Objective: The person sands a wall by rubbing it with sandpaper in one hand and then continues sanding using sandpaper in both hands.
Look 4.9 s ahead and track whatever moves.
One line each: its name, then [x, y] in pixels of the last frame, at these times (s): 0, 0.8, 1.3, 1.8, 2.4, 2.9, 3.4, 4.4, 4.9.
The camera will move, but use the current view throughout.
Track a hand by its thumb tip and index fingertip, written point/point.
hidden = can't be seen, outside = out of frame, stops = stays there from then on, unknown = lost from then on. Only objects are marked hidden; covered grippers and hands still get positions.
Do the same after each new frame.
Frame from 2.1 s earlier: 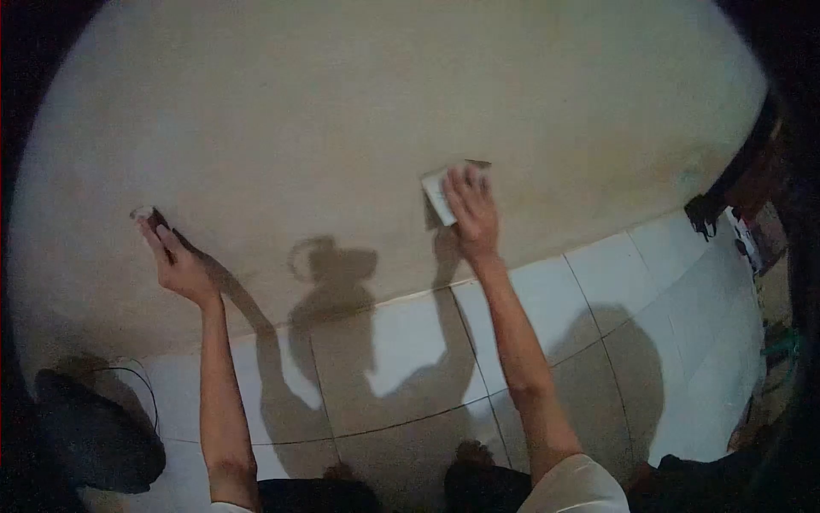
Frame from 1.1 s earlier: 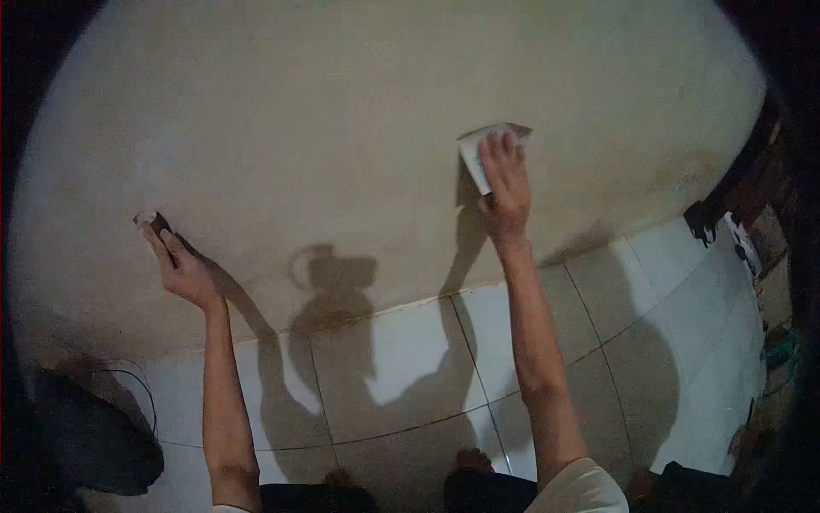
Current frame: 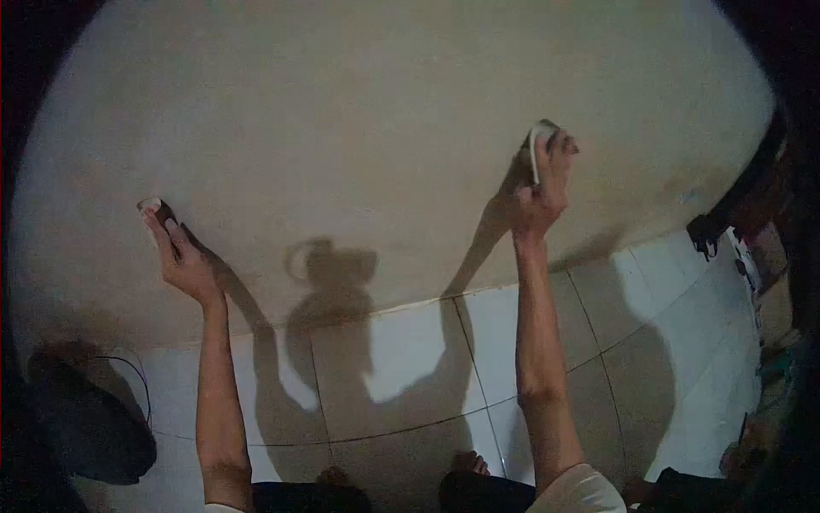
flat sandpaper sheet: [547, 146] [549, 185] [524, 200] [486, 194] [515, 164] [555, 143] [555, 139] [542, 150] [539, 134]
right hand: [529, 169]/[538, 136] [529, 197]/[546, 173] [509, 228]/[523, 186] [480, 209]/[475, 179] [501, 179]/[503, 148] [528, 163]/[530, 130] [529, 161]/[530, 127] [527, 171]/[535, 135] [529, 165]/[538, 121]

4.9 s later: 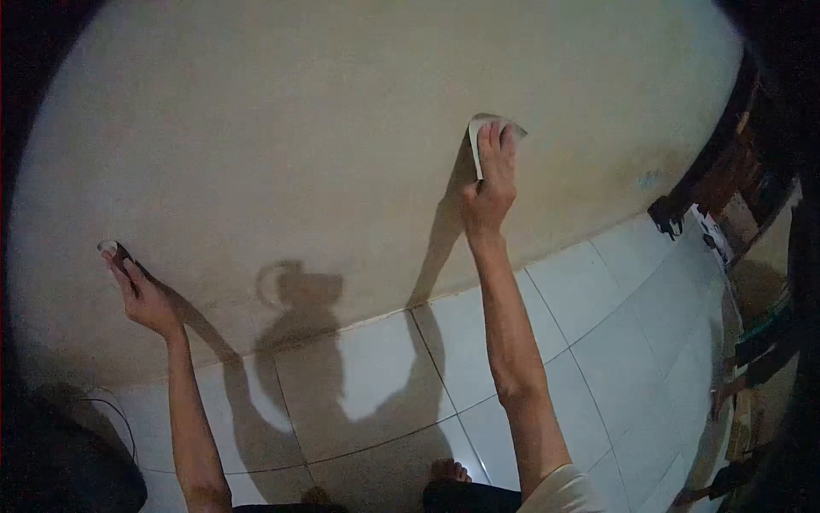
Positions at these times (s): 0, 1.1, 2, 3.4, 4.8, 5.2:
flat sandpaper sheet: [491, 142] [513, 138] [501, 145] [486, 151] [447, 121] [460, 95]
right hand: [482, 174]/[488, 129] [494, 166]/[507, 124] [481, 175]/[494, 133] [475, 179]/[482, 136] [439, 160]/[436, 104] [448, 134]/[450, 78]

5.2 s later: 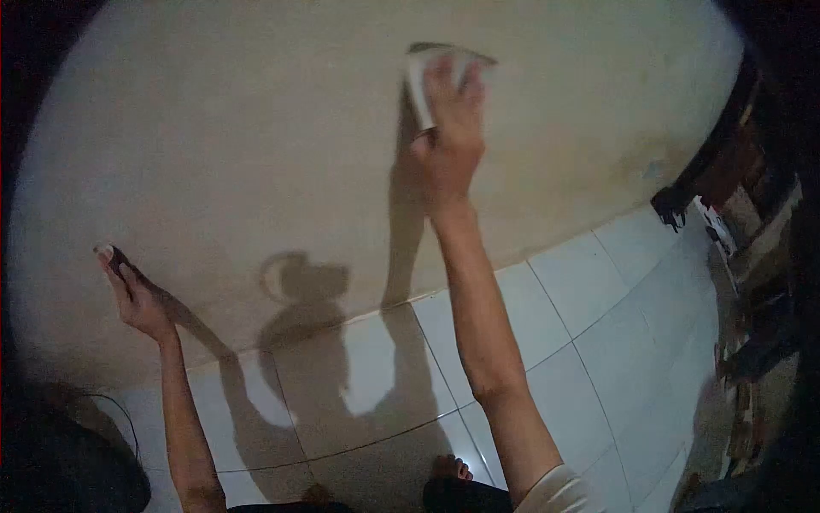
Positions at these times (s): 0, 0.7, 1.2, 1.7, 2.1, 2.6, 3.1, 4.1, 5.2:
flat sandpaper sheet: [443, 81] [450, 220] [425, 232] [414, 244] [413, 235] [435, 217] [461, 193] [521, 163] [340, 243]
right hand: [433, 121]/[431, 64] [435, 238]/[446, 207] [416, 247]/[415, 223] [413, 261]/[403, 235] [420, 245]/[431, 220] [438, 232]/[435, 203] [453, 211]/[456, 179] [495, 180]/[516, 152] [361, 243]/[346, 219]

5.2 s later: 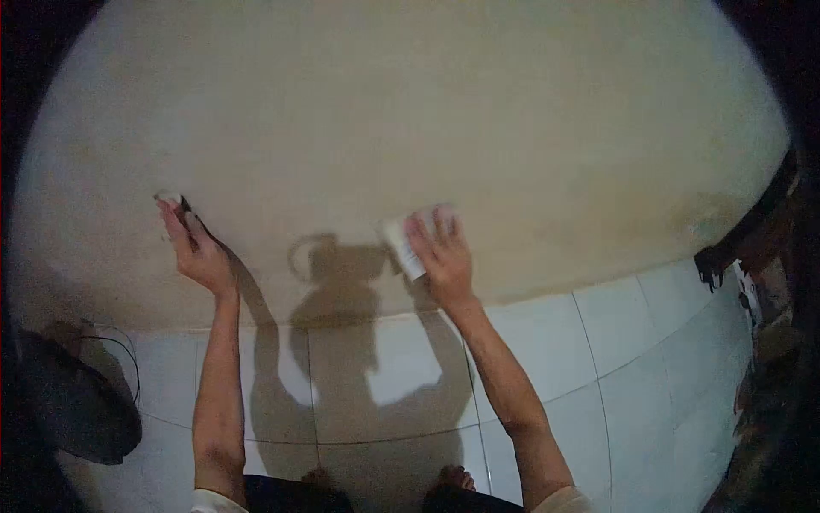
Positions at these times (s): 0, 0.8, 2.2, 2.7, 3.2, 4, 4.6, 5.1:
flat sandpaper sheet: [419, 239] outside hidden hidden hidden hidden hidden hidden
left hand: [191, 216]/[166, 200] [177, 239]/[187, 212] unknown
right hand: [440, 243]/[433, 216] outside unknown

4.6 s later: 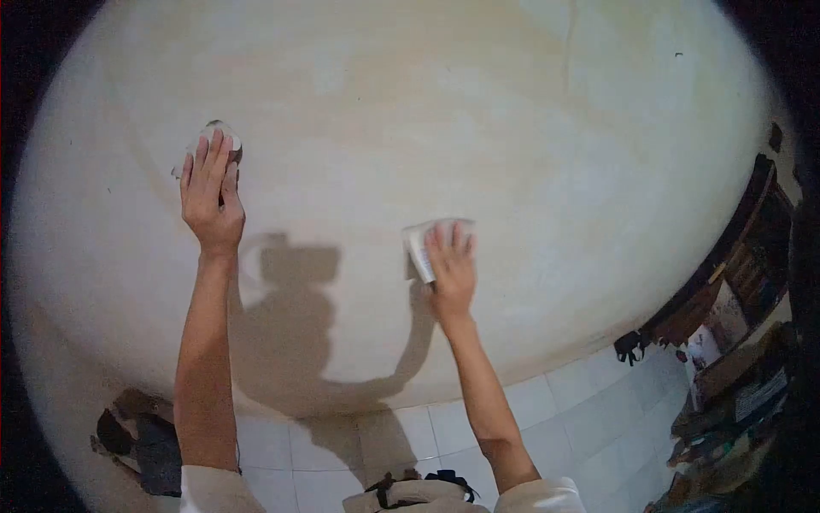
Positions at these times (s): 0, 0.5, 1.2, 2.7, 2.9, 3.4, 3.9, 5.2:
flat sandpaper sheet: [437, 246] [485, 165] [444, 98] [550, 45] [466, 43] [505, 34] [539, 30] [437, 44]
right hand: [430, 268]/[429, 230] [469, 183]/[474, 144] [460, 129]/[448, 70] [525, 81]/[548, 28] [471, 84]/[468, 24] [500, 75]/[504, 22] [528, 67]/[542, 16] [440, 87]/[427, 32]

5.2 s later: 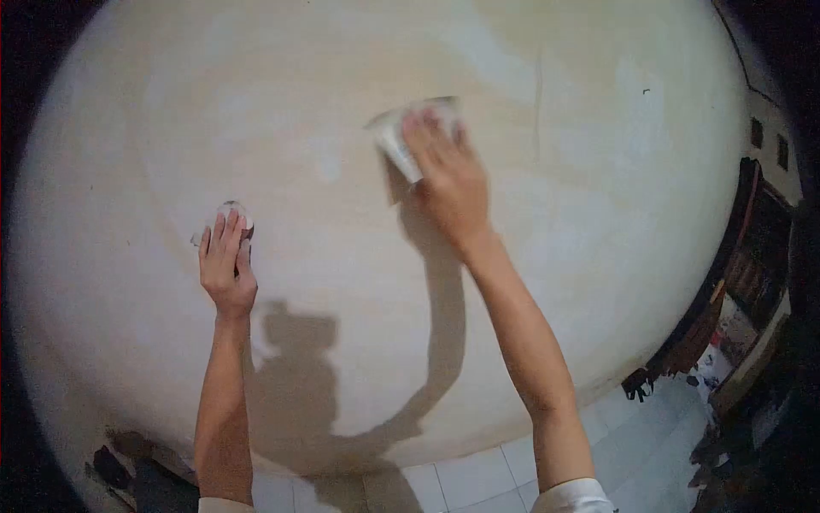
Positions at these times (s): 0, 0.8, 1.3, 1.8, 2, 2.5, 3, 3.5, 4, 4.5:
flat sandpaper sheet: [415, 133] [419, 127] [408, 117] [402, 124] [426, 113] [470, 96] [446, 106] [419, 107] [370, 118] [405, 131]
right hand: [421, 172]/[406, 124] [427, 157]/[417, 107] [402, 153]/[391, 105] [398, 158]/[389, 114] [419, 143]/[406, 103] [445, 126]/[451, 83] [434, 143]/[433, 91] [410, 144]/[400, 91] [377, 144]/[362, 99] [406, 162]/[386, 117]

